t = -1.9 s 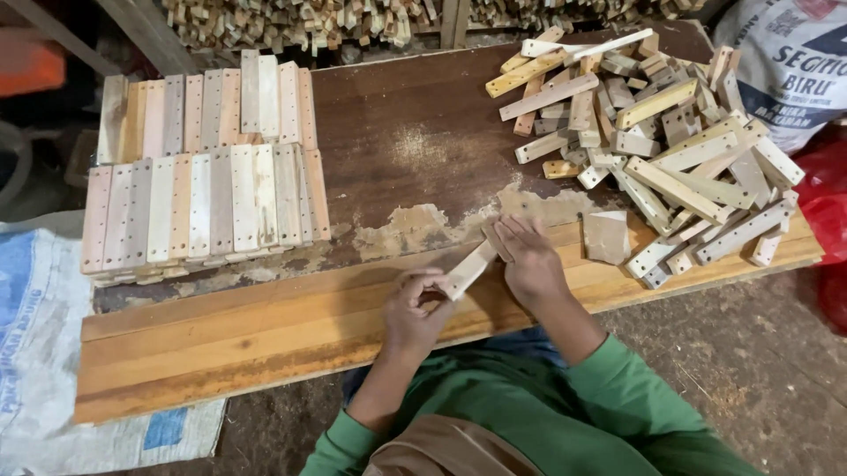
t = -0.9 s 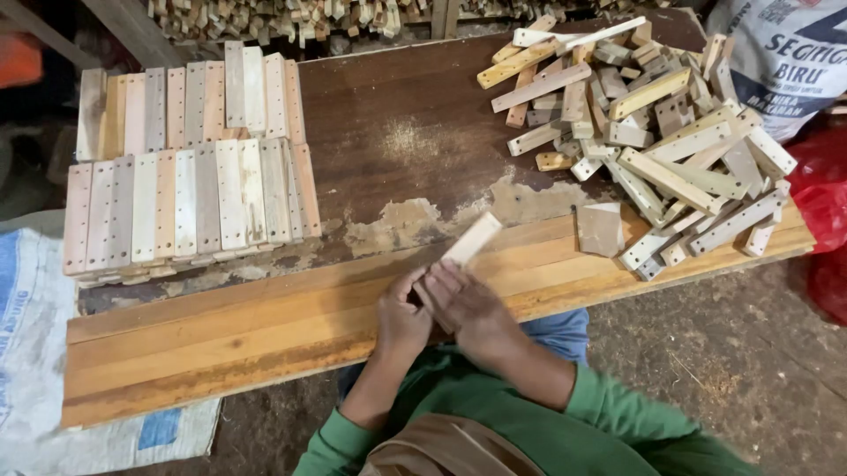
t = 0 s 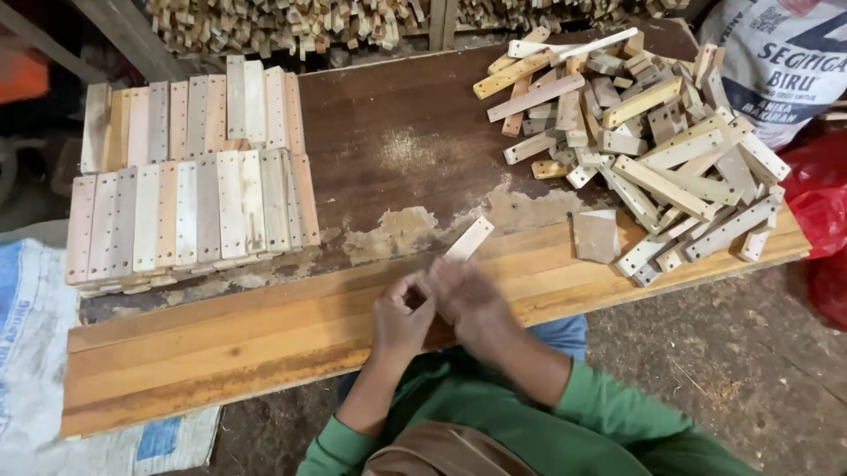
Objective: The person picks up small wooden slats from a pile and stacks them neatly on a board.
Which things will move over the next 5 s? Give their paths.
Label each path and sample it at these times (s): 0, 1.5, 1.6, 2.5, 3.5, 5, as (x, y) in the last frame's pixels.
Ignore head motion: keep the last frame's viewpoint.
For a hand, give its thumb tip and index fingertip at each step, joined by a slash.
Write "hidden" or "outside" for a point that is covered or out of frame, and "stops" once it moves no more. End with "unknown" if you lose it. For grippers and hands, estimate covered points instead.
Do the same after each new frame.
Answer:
pale wooden slat with holes: (458, 254) (469, 260) (473, 258) (467, 258) (179, 157) (113, 115)
brown sandpaper block: (439, 294) (455, 277) (464, 275) (446, 299) hidden (340, 236)
left hand: (435, 289)/(427, 273) (443, 291)/(443, 282) (446, 295)/(446, 283) (447, 291)/(421, 270) (195, 197)/(169, 191) (145, 139)/(77, 121)
right hand: (461, 306)/(432, 266) (492, 262)/(465, 244) (488, 280)/(461, 255) (475, 308)/(446, 269) (179, 167)/(194, 153) (314, 203)/(311, 197)

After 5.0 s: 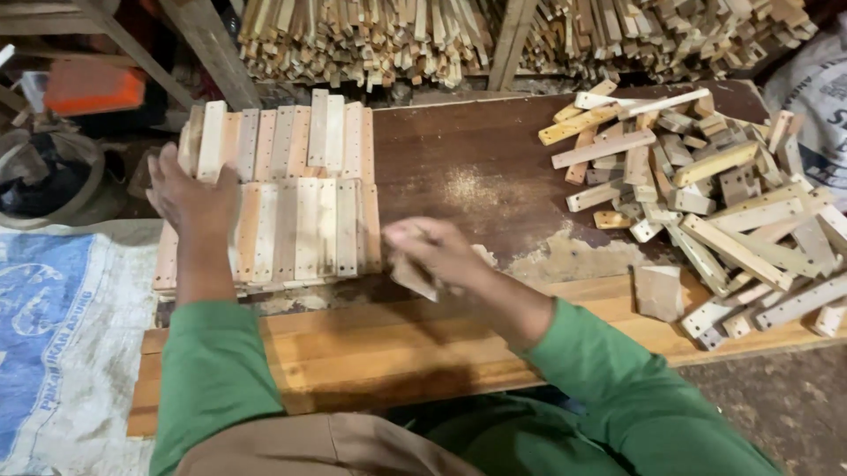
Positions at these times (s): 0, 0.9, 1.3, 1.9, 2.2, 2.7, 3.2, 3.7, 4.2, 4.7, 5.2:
beige wooden slat with holes: (597, 194) (593, 197) (535, 281) (525, 299) (526, 300) (528, 302) (526, 303) (519, 303) stops
brown sandpaper block: (414, 274) (595, 261) (567, 263) (517, 316) (505, 333) (505, 334) (517, 312) (528, 292) (538, 273) (534, 272) (518, 292)
left hand: (235, 164)/(180, 146) (568, 218)/(561, 205) (516, 302)/(500, 277) (506, 335)/(487, 316) (505, 331)/(487, 318) (504, 335)/(486, 322) (497, 333)/(465, 307) (501, 334)/(459, 299) stops
right hand: (394, 241)/(388, 233) (604, 255)/(617, 254) (573, 269)/(568, 255) (537, 327)/(512, 299) (527, 334)/(504, 306) (527, 337)/(504, 306) (537, 325)/(509, 296) (539, 305)/(519, 277) (552, 285)/(526, 258) (547, 291)/(529, 265) (538, 300)/(519, 275)

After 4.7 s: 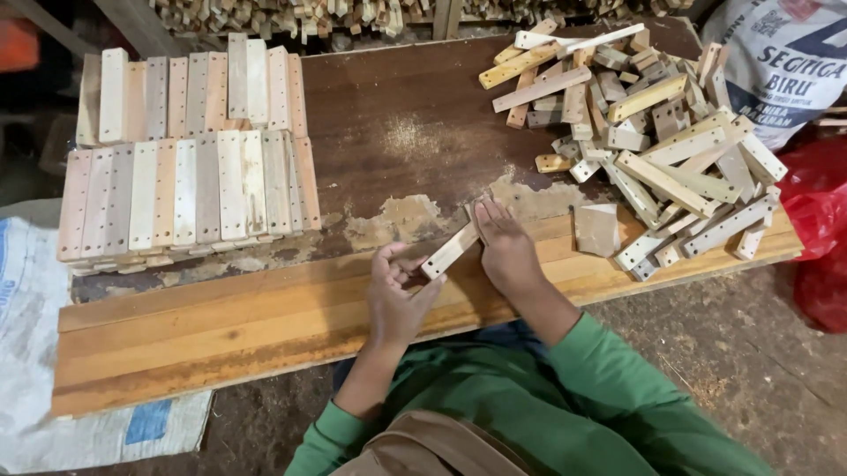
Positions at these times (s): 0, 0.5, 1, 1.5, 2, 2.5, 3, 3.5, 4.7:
beige wooden slat with holes: (451, 250) (453, 250) (459, 245) (460, 247) (454, 250) (453, 253) (457, 255) (456, 253) (470, 258)
brown sandpaper block: (476, 221) (460, 240) (441, 263) (419, 289) (476, 222) (482, 225) (479, 221) hidden (494, 230)
left hand: (442, 280)/(401, 246) (439, 278)/(401, 247) (437, 278)/(403, 247) (439, 279)/(404, 247) (441, 274)/(426, 263) (444, 281)/(424, 278) (447, 282)/(431, 283) (444, 284)/(428, 283) (461, 290)/(440, 274)
right hand: (489, 239)/(471, 214) (477, 246)/(458, 222) (461, 274)/(437, 243) (446, 287)/(418, 265) (489, 232)/(472, 207) (489, 228)/(474, 208) (488, 231)/(474, 212) (475, 248)/(459, 230) (502, 239)/(486, 222)

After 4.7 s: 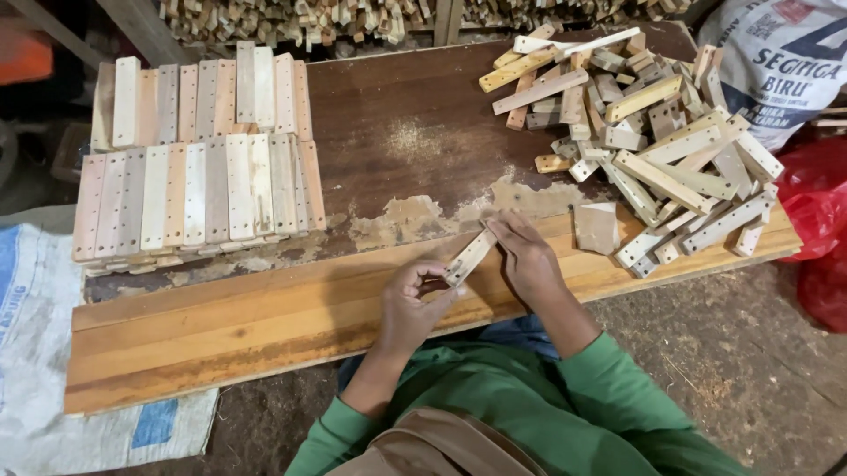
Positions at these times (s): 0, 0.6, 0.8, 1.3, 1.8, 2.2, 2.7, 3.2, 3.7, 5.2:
beige wooden slat with holes: (471, 257) (463, 252) (468, 245) (469, 244) (468, 242) (471, 249) (460, 240) (458, 247) (451, 241) (465, 244)
brown sandpaper block: (495, 230) (483, 228) (445, 282) (455, 268) (445, 274) (436, 280) (461, 246) (483, 216) (477, 213) (457, 241)
left hand: (463, 288)/(443, 272) (453, 285)/(416, 260) (442, 276)/(416, 260) (451, 281)/(421, 262) (447, 280)/(420, 261) (444, 278)/(418, 251) (443, 278)/(407, 243) (444, 281)/(406, 239) (443, 276)/(417, 248) (445, 277)/(439, 274)
right hand: (503, 239)/(487, 222) (496, 235)/(475, 211) (470, 286)/(444, 262) (479, 273)/(453, 243) (478, 270)/(458, 245) (463, 288)/(438, 269) (473, 266)/(452, 257) (490, 231)/(476, 231) (498, 227)/(478, 202) (473, 254)/(447, 235)

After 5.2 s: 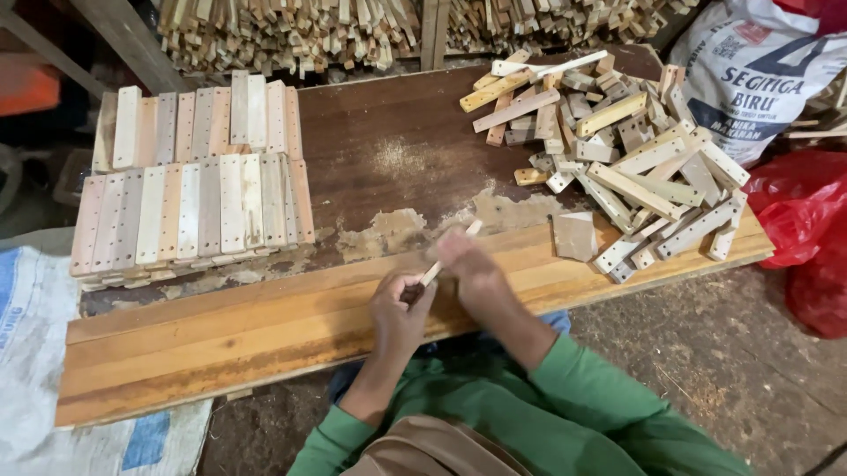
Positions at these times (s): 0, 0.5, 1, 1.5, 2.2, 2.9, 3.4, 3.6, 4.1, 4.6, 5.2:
beige wooden slat with holes: (450, 254) (381, 238) (236, 173) (172, 127) (157, 128) stops
pinkish wooden slat with holes: (516, 110) (516, 110) (516, 110) (516, 110) (516, 110) (525, 119) (471, 198) (449, 243) (446, 252) (445, 252) (450, 244)
brown sandpaper block: (442, 251) (452, 226) (244, 154) (159, 137) (271, 155) (520, 238) (527, 221) (484, 235) (478, 234) (458, 240) (420, 266)
left hand: (431, 286)/(426, 283) (367, 278)/(349, 264) (250, 207)/(221, 200) (180, 162)/(165, 170) (227, 158)/(211, 156) (496, 152)/(488, 123) (465, 218)/(457, 201) (440, 277)/(427, 264) (440, 287)/(411, 257) (436, 287)/(405, 254) (432, 288)/(405, 253)
right hand: (457, 264)/(432, 246) (457, 222)/(460, 207) (248, 167)/(251, 155) (169, 150)/(174, 148) (281, 159)/(287, 146) (520, 244)/(530, 244) (514, 227)/(517, 203) (484, 237)/(475, 217) (478, 244)/(466, 223) (471, 252)/(453, 228) (443, 284)/(423, 255)

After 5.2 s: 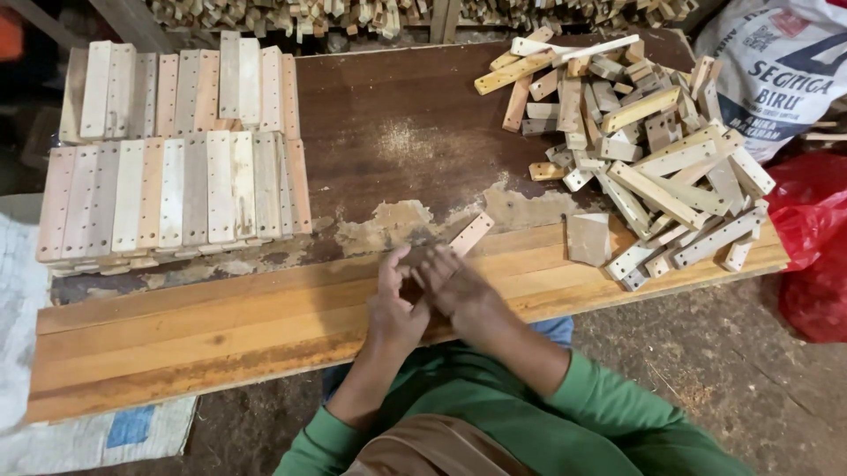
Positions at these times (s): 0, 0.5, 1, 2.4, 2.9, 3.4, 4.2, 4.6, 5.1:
brown sandpaper block: (421, 264) (424, 253) (468, 229) (476, 225) (461, 225) (425, 249) (427, 295) (426, 296) (427, 268)
left hand: (433, 288)/(405, 249) (434, 288)/(406, 249) (439, 287)/(407, 252) (436, 285)/(401, 245) (435, 285)/(400, 245) (438, 282)/(403, 245) (433, 278)/(426, 273) (437, 288)/(426, 283) (435, 287)/(428, 285)
right hand: (446, 286)/(426, 254) (461, 269)/(436, 243) (476, 250)/(460, 226) (493, 238)/(472, 209) (474, 252)/(454, 215) (472, 248)/(455, 226) (457, 287)/(427, 256) (448, 286)/(415, 262) (457, 277)/(426, 251)

